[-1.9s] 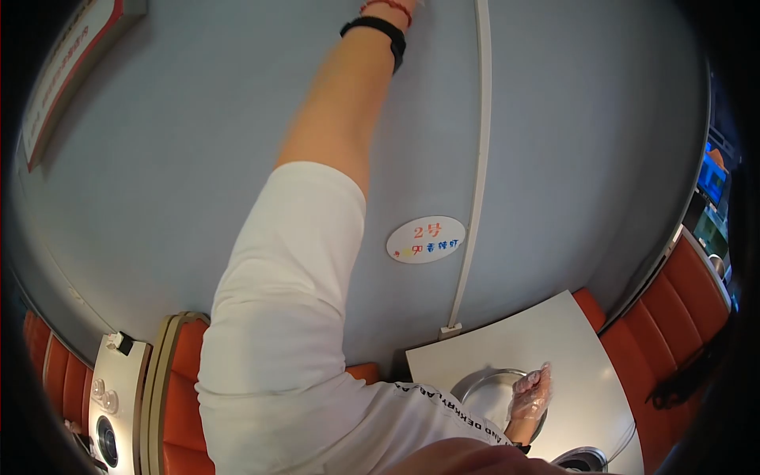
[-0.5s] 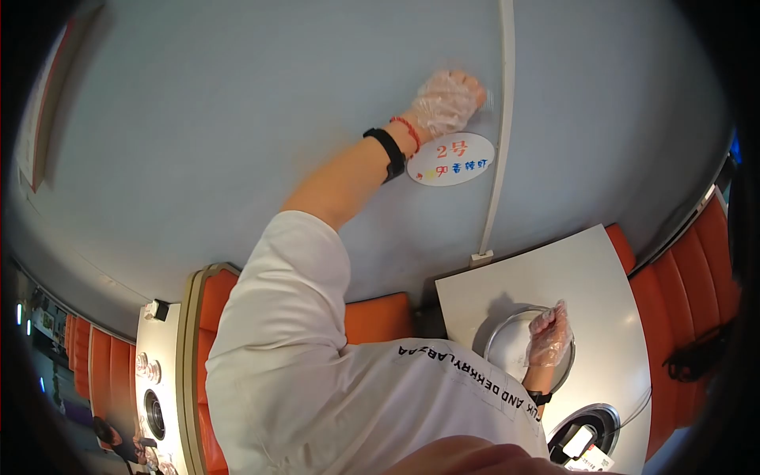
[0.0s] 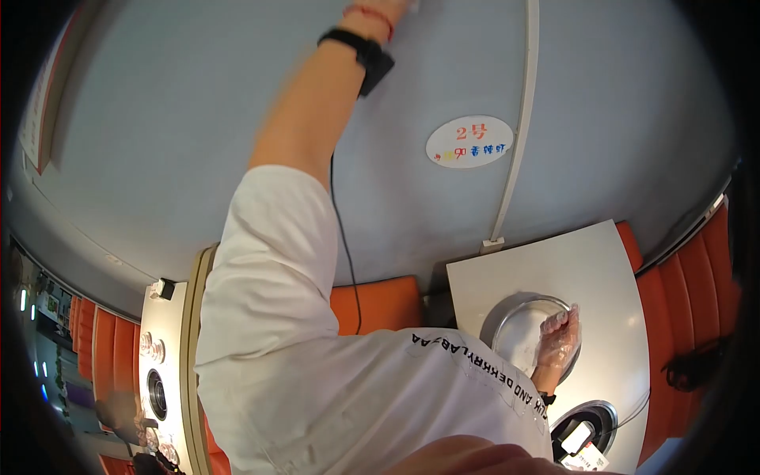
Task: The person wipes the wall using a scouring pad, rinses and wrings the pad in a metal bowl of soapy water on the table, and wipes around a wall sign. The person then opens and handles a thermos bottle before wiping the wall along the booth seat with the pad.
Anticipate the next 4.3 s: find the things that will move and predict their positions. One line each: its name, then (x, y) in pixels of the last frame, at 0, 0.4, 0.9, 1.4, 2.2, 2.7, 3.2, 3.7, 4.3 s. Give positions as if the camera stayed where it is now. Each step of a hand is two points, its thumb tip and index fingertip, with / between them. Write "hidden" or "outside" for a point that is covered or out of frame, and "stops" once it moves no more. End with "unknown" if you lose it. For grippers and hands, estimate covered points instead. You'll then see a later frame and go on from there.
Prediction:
blue-gray scouring pad: (478, 72) (450, 63) (455, 95) (456, 118) (254, 101) (157, 191) (137, 156) (119, 115) outside

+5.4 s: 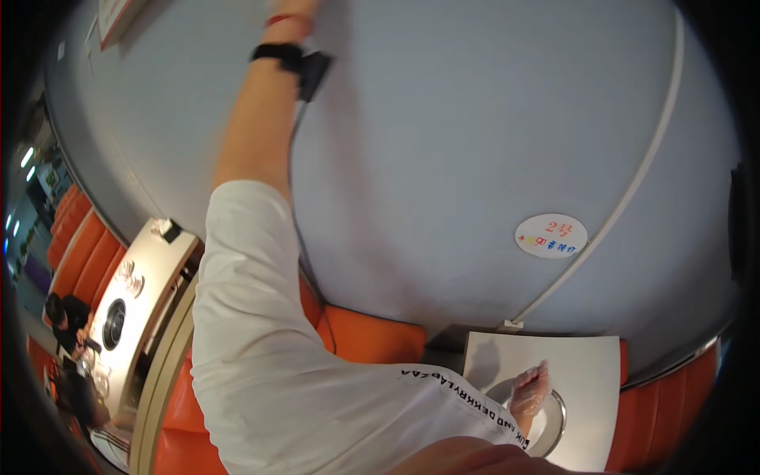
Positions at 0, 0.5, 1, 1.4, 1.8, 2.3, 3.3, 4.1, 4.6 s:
blue-gray scouring pad: hidden hidden hidden hidden hidden (274, 131) hidden (285, 211) (345, 221)

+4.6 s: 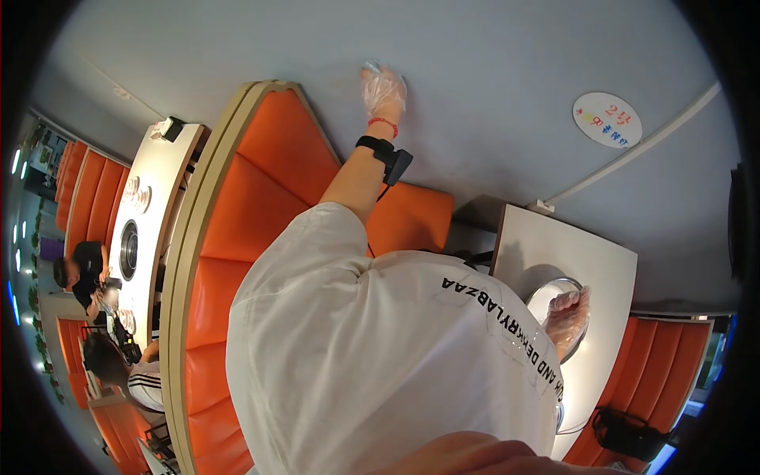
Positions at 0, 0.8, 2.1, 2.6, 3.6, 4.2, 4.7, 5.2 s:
blue-gray scouring pad: (374, 68) (521, 144) (567, 275) (557, 313) (530, 343) (534, 349) (534, 351) (535, 355)
small pink thermos cup lid: hidden (526, 469) (526, 469) (526, 469) (524, 470) outside outside hidden
left hand: (382, 66)/(377, 72) (526, 145)/(507, 152) (570, 279)/(570, 269) (561, 320)/(559, 307) (534, 346)/(533, 336) (536, 355)/(540, 340) (537, 356)/(539, 338) (537, 361)/(538, 346)
right hand: (588, 291)/(577, 300) (585, 343)/(578, 347) (526, 380)/(517, 382) (493, 421)/(489, 429) (522, 463)/(523, 474) (524, 469)/outside outside outside

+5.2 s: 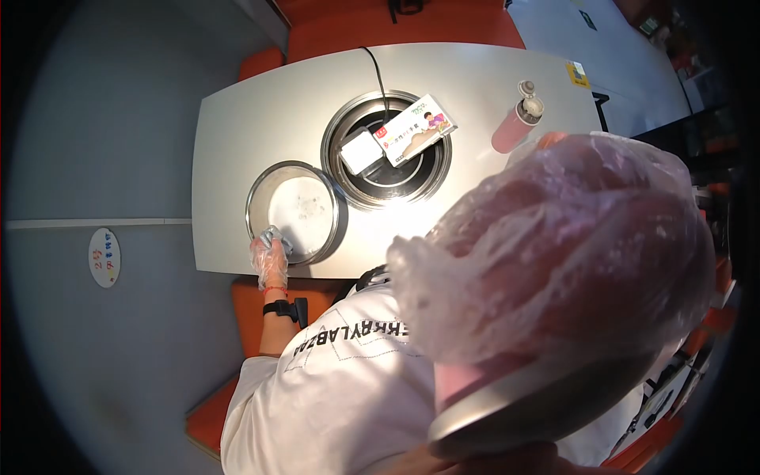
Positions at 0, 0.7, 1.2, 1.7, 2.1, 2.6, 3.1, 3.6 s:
blue-gray scouring pad: (275, 239) (270, 253) (268, 253) (266, 254) (264, 250) (263, 250) (266, 248) (264, 243)
small pink thermos cup lid: (534, 398) outside hidden hidden hidden hidden hidden (478, 154)
left hand: (276, 238)/(269, 239) (269, 253)/(264, 250) (266, 254)/(260, 253) (263, 253)/(254, 253) (265, 251)/(253, 252) (263, 251)/(253, 252) (268, 248)/(257, 249) (267, 244)/(255, 245)
right hand: (464, 290)/(479, 263) (446, 426)/outside outside unknown

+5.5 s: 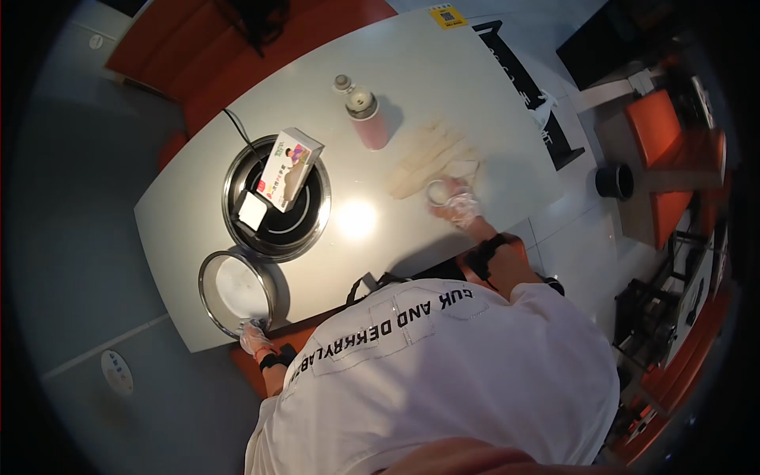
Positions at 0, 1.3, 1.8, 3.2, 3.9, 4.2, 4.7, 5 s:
blue-gray scouring pad: (252, 328) (346, 308) (393, 273) (406, 267) (455, 266) (455, 276) (457, 276) (472, 264)
metal bowl: (235, 293) (343, 266) (389, 224) stops
small pink thermos cup lid: (439, 192) (459, 145) stops
pink thermos bottle: (367, 120) (367, 120) (367, 120) (422, 78) (519, 112) (510, 110) (510, 108) (518, 113)
left hand: (244, 319)/(254, 320) (346, 308)/(341, 310) (396, 273)/(387, 283) (407, 262)/(408, 272) (456, 265)/(441, 275) (457, 275)/(453, 278) (458, 276)/(451, 279) (478, 263)/(465, 265)
right hand: (432, 210)/(441, 179) (459, 158)/(459, 129) (476, 133)/(462, 97) (424, 101)/(404, 61) (518, 120)/(497, 102) (503, 113)/(488, 105) (500, 110)/(488, 106) (505, 114)/(494, 110)

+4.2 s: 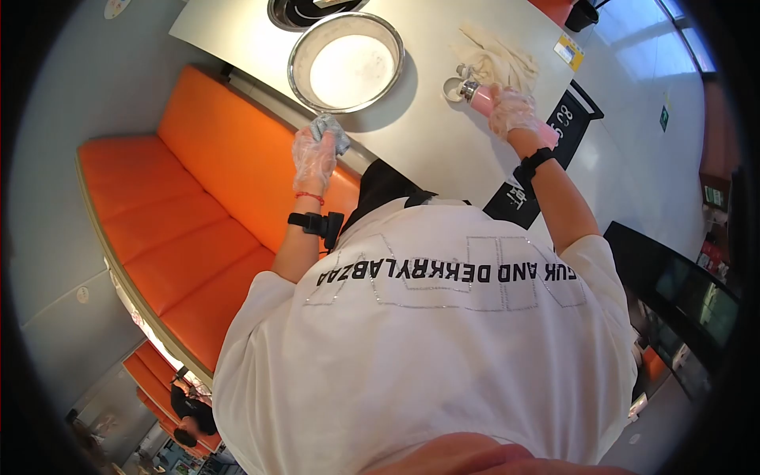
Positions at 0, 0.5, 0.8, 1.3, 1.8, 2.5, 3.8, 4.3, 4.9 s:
blue-gray scouring pad: (331, 132) (331, 131) (343, 131) (353, 135) (353, 136) (359, 123) (375, 127) (377, 126) (380, 125)
pink thermos bottle: (505, 112) (506, 108) (502, 110) (500, 104) (499, 103) (491, 111) stops
left hand: (331, 129)/(330, 136) (330, 129)/(328, 132) (345, 130)/(342, 130) (352, 136)/(348, 132) (351, 137)/(347, 135) (365, 133)/(357, 127) (375, 132)/(365, 128) (377, 131)/(368, 127) (381, 129)/(372, 125)
right hand: (498, 108)/(496, 93) (497, 100)/(495, 91) (492, 99)/(491, 91) (487, 95)/(486, 88) (485, 96)/(482, 86) (478, 103)/(476, 92) (477, 100)/(477, 90) stops

